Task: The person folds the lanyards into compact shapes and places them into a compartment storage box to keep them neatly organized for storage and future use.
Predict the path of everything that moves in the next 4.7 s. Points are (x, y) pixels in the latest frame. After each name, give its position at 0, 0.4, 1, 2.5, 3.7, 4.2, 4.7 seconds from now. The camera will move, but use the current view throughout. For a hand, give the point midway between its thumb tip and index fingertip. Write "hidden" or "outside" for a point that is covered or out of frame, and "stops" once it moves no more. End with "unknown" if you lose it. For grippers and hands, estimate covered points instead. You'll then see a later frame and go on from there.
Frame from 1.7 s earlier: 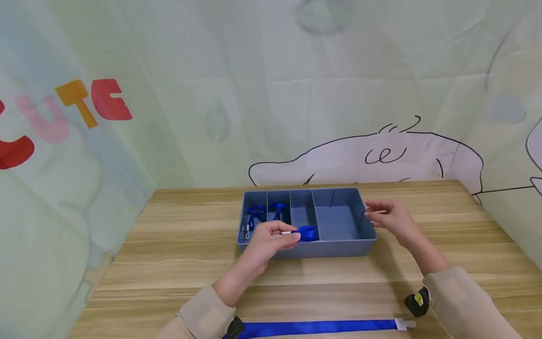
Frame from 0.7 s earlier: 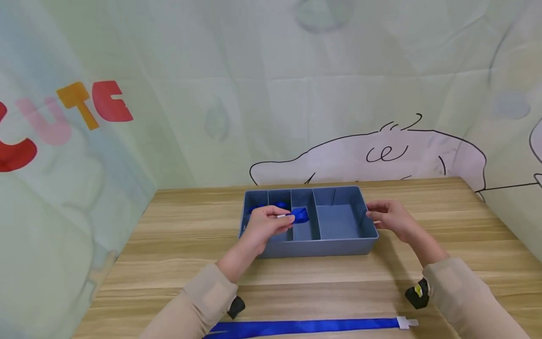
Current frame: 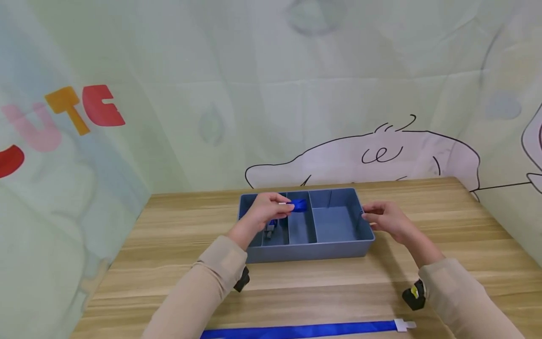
blue lanyard with white clip: (296, 205) (299, 208) hidden (300, 221) stops
blue lanyard with white clip: (305, 331) (305, 331) (305, 331) (305, 331) (302, 321) (305, 302) (306, 281)
left hand: (283, 205) (287, 205) (291, 210) (236, 293) (191, 323) unknown
right hand: (349, 212) (349, 212) (349, 212) (370, 243) (384, 316) (390, 287) (395, 264)

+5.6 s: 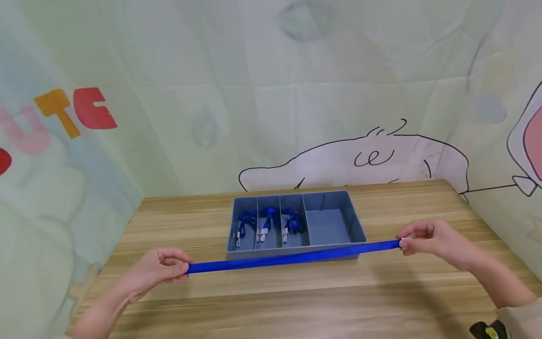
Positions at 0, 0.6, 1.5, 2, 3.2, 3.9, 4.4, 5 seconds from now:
blue lanyard with white clip: (295, 258) (301, 249) (313, 250) (319, 272) (323, 264) (318, 254) (320, 259) (314, 264)
left hand: (183, 262) (190, 253) (224, 233) (270, 234) (312, 237) (305, 234) (298, 232) (265, 234)
right hand: (388, 242) (392, 238) (385, 211) (352, 219) (305, 221) (312, 255) (322, 281) (346, 294)

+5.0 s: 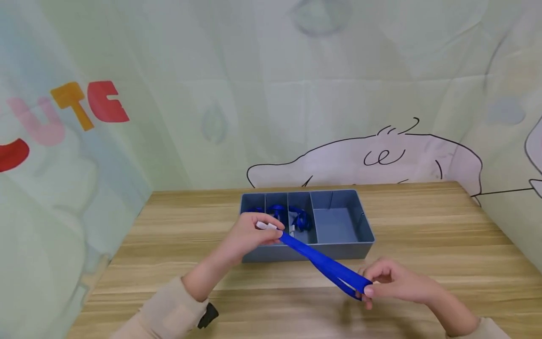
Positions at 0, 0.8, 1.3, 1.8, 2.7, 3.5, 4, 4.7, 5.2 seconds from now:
blue lanyard with white clip: (322, 262) (322, 239) (322, 233) (323, 231) (323, 232) (333, 239) (330, 225) (322, 228) (321, 231)
left hand: (272, 231) (266, 228) (266, 227) (266, 227) (264, 224) (272, 235) (272, 231) (264, 226) (265, 230)
right hand: (353, 293) (361, 246) (360, 229) (363, 226) (363, 241) (379, 235) (370, 217) (372, 226) (363, 229)

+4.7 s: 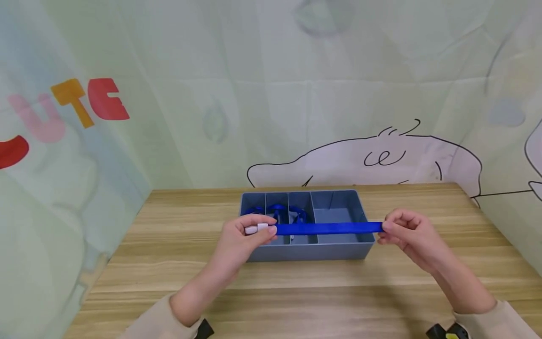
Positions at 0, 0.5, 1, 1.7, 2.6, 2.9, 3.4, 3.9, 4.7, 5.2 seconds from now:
blue lanyard with white clip: (324, 228) (322, 231) (323, 237) (327, 250) (320, 242) (321, 247) (327, 253) (333, 247) (332, 255) (328, 254)
left hand: (265, 226) (266, 230) (272, 234) (304, 241) (314, 243) (311, 244) (305, 247) (307, 249) (302, 248) (299, 252)
right hand: (373, 226) (364, 229) (363, 233) (340, 243) (316, 246) (315, 250) (324, 250) (337, 235) (341, 251) (346, 249)

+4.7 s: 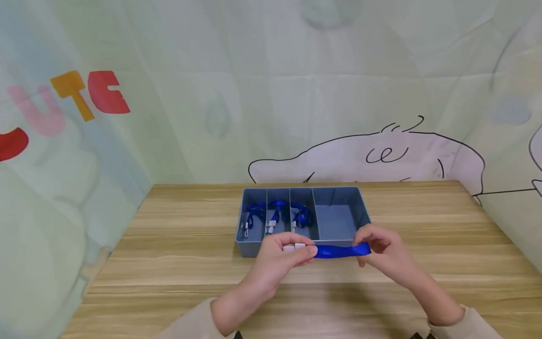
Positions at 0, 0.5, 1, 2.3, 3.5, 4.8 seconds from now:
blue lanyard with white clip: (334, 251) (330, 251) (323, 243) (322, 245) (323, 238) (328, 245)
left hand: (304, 245) (301, 248) (296, 241) (300, 239) (313, 236) (310, 242)
right hand: (343, 248) (349, 246) (338, 237) (333, 240) (318, 236) (325, 247)

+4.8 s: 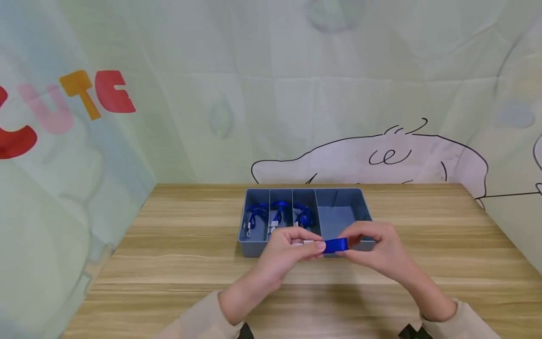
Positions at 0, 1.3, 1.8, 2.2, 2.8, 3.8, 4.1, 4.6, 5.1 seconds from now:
blue lanyard with white clip: (331, 245) (331, 252) (327, 261) (330, 253) (318, 242) (323, 205) (327, 202) (339, 199) (346, 195)
left hand: (312, 242) (318, 250) (314, 261) (313, 253) (304, 241) (306, 206) (312, 203) (324, 198) (332, 193)
right hand: (327, 247) (328, 251) (324, 259) (331, 240) (359, 216) stops

